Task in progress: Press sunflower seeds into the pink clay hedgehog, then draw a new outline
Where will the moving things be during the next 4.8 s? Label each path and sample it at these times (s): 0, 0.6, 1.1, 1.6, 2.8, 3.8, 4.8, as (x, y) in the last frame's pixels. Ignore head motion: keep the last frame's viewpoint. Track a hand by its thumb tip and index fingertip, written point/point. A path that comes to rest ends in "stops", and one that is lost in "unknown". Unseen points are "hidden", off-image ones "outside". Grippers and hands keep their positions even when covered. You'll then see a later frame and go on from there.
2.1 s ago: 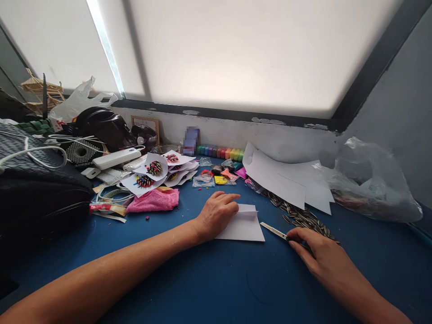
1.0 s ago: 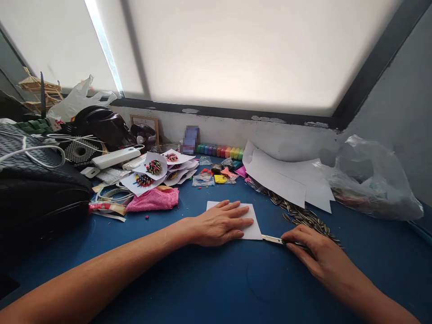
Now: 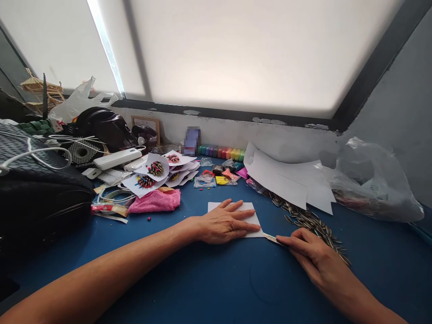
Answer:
white utility knife: (272, 238) (271, 240) (269, 240) (263, 240) (265, 238) (253, 240) (251, 240)
right hand: (286, 244)/(272, 239) (288, 249)/(271, 242) (284, 248)/(266, 241) (281, 247)/(263, 240) (283, 246)/(265, 240) (271, 246)/(253, 242) (270, 248)/(251, 242)

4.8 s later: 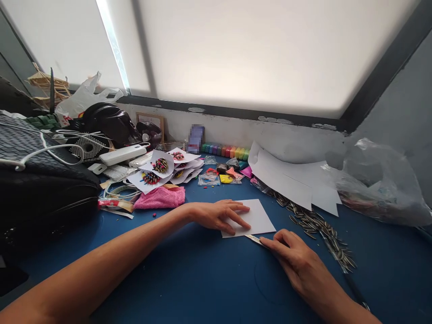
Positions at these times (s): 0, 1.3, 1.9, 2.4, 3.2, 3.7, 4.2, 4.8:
white utility knife: (255, 239) (242, 240) (240, 242) (236, 242) (301, 219) (344, 236) hidden hidden
white paper sheet (drawing piece): (251, 218) (250, 217) (250, 217) (250, 217) (248, 219) (245, 218) (249, 213) (253, 207)
left hand: (235, 234)/(250, 230) (229, 237)/(247, 230) (227, 232)/(249, 231) (227, 231)/(248, 230) (240, 219)/(243, 202) (237, 209)/(231, 202) unknown
right hand: (275, 247)/(256, 241) (266, 249)/(246, 242) (262, 250)/(243, 244) (256, 249)/(239, 245) (311, 226)/(303, 222) (359, 239)/(353, 251) (346, 225)/(337, 223) (294, 229)/(285, 228)

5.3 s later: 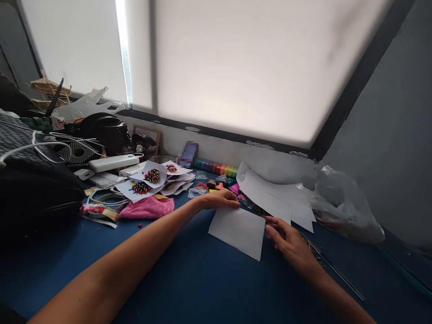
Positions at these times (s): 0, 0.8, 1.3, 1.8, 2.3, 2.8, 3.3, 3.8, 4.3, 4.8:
white paper sheet (drawing piece): (238, 231) (235, 233) (234, 229) (235, 230) (235, 229) (237, 223) (239, 264) (236, 257) (238, 251) (241, 248)
white paper half-sheet (spare piece): hidden hidden hidden (243, 224) (273, 204) stops
black pen: (329, 302) (329, 302) (329, 302) (329, 302) (329, 302) (329, 302) (329, 302) (329, 302) (329, 302) (336, 284)
left hand: (243, 208)/(234, 209) (241, 213)/(242, 210) (238, 211)/(240, 206) (238, 209)/(239, 205) (237, 209)/(237, 206) (238, 209)/(239, 206) (236, 233)/(236, 229) (230, 236)/(231, 233) (234, 232)/(234, 228) (234, 227)/(235, 226)
right hand: (266, 224)/(262, 219) (256, 222)/(253, 220) (256, 223)/(254, 218) (254, 223)/(253, 224) (280, 209)/(285, 211) (291, 210)/(298, 201) (247, 248)/(253, 247) (257, 229)/(259, 238) (309, 264)/(315, 264) (314, 259)/(320, 258)

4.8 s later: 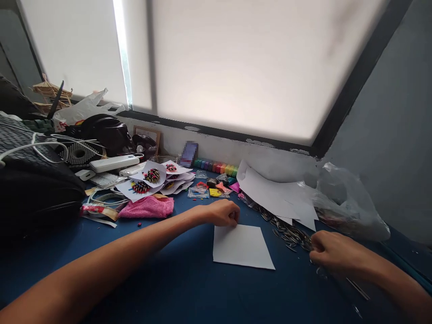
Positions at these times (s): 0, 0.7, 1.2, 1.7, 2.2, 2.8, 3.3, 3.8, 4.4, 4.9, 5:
white paper sheet (drawing piece): (241, 247) (245, 250) (241, 251) (242, 259) (239, 263) (239, 260) (238, 258) (239, 264) stops
black pen: (340, 283) (296, 223) (267, 227) (260, 234) (256, 231) (260, 233) (260, 230) (259, 230) (254, 226) (258, 227) (255, 232)
left hand: (234, 226)/(235, 224) (235, 270)/(243, 237) (230, 270)/(239, 234) (229, 270)/(237, 231) (222, 280)/(234, 225) unknown
right hand: (316, 257)/(323, 256) (278, 214)/(275, 231) (253, 220)/(251, 232) (243, 231)/(244, 243) (238, 227)/(239, 242) (242, 228)/(242, 242) (241, 226)/(241, 240) (240, 227)/(240, 243) (236, 218)/(235, 227) (239, 220)/(238, 233) (236, 227)/(239, 243)

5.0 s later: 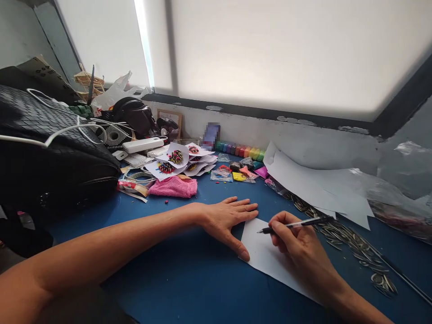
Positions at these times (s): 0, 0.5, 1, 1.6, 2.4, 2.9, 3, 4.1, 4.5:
black pen: (295, 225) (288, 230) (288, 233) (287, 233) (288, 233) (290, 238) (290, 237) (286, 229) (286, 229)
right hand: (269, 217)/(271, 233) (263, 225)/(271, 248) (263, 228)/(267, 243) (262, 228)/(263, 241) (263, 231)/(264, 241) (264, 233)/(263, 238) (264, 233)/(263, 238) (261, 227)/(262, 240) (261, 226)/(262, 239)

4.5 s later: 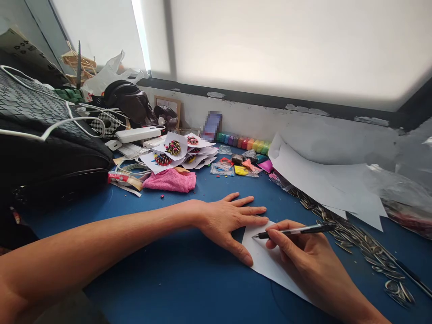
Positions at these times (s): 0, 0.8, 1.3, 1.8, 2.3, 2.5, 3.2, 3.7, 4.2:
black pen: (294, 231) (295, 232) (297, 233) (300, 235) (303, 237) (305, 238) (313, 239) (315, 237) (316, 236)
right hand: (266, 227)/(266, 240) (268, 228)/(267, 242) (269, 230)/(268, 243) (271, 230)/(273, 245) (274, 233)/(275, 249) (276, 233)/(278, 252) (284, 233)/(285, 253) (287, 234)/(287, 253) (286, 231)/(288, 249)

